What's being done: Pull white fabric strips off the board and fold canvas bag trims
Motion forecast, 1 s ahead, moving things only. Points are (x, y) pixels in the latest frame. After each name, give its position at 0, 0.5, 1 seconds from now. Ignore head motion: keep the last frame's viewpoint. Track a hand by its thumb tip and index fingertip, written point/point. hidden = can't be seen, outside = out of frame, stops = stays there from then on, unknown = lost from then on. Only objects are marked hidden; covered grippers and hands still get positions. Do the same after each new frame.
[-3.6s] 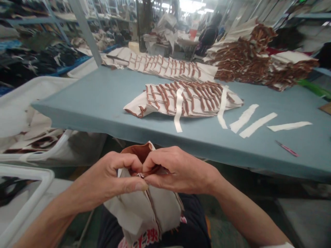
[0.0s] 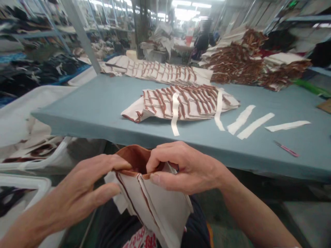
cream canvas bag with brown lining: (149, 194) (158, 200) (156, 185)
right hand: (152, 179)/(153, 184) (143, 173)/(148, 176) (145, 170)/(153, 172)

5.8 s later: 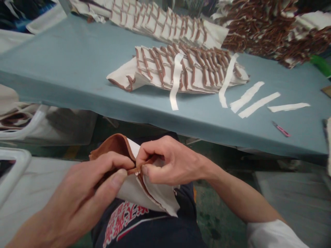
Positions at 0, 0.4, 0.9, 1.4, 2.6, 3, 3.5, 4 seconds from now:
cream canvas bag with brown lining: (139, 176) (141, 171) (142, 171) (143, 171) (144, 173) (145, 173) (140, 175) (133, 188)
left hand: (122, 171)/(130, 178) (131, 166)/(130, 173) (134, 168)/(125, 188) (117, 167)/(112, 187) (140, 155)/(138, 171) (139, 156)/(136, 168) (133, 160)/(129, 168) unknown
right hand: (147, 173)/(143, 175) (145, 164)/(143, 170) (140, 171)/(150, 171) (152, 162)/(163, 146) (137, 168)/(153, 158) (128, 176)/(151, 155) (129, 162)/(142, 160) (118, 176)/(131, 170)

